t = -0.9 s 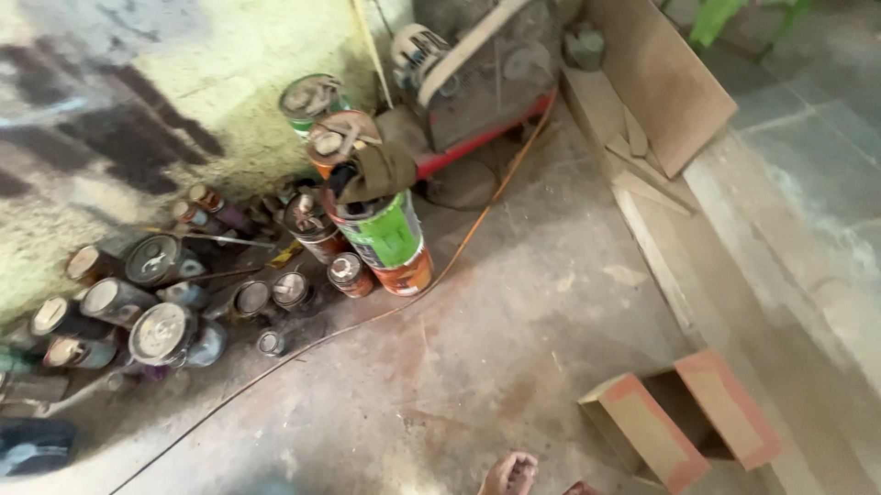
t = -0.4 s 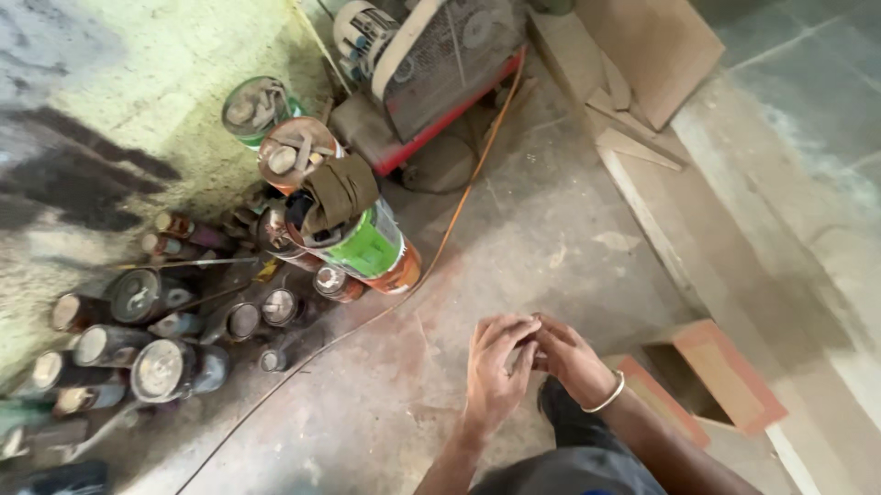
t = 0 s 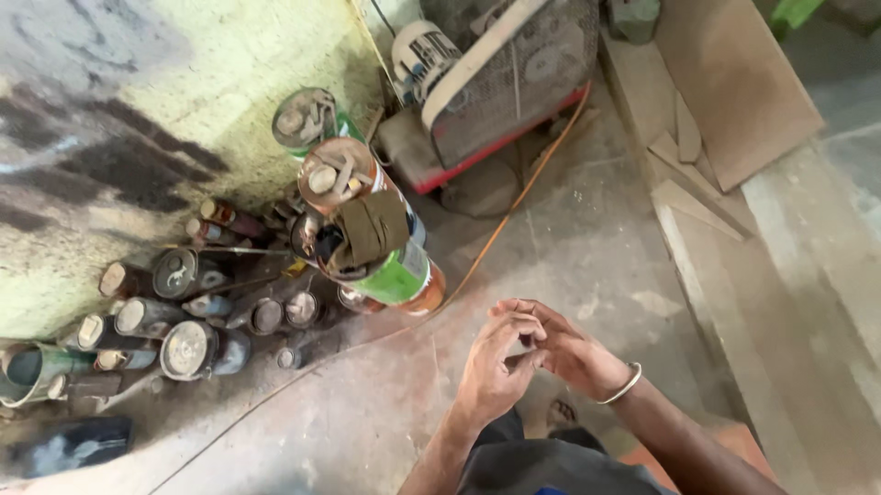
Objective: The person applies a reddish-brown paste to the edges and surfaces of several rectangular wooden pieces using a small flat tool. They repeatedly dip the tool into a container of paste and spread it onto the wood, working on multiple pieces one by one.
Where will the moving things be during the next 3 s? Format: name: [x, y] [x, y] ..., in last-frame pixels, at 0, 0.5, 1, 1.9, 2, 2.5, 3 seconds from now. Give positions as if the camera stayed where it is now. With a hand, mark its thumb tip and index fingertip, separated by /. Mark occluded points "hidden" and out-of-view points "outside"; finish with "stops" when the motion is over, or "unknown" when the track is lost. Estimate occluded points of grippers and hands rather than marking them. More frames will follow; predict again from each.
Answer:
left hand: [547, 356]/[538, 334] [494, 197]/[487, 181] [401, 56]/[400, 55] outside [374, 2]/[382, 9] [345, 81]/[350, 83] [309, 257]/[308, 249]
right hand: [544, 340]/[506, 303] [490, 165]/[454, 162] [411, 26]/[402, 28] outside outside [345, 70]/[324, 67] [306, 253]/[300, 266]

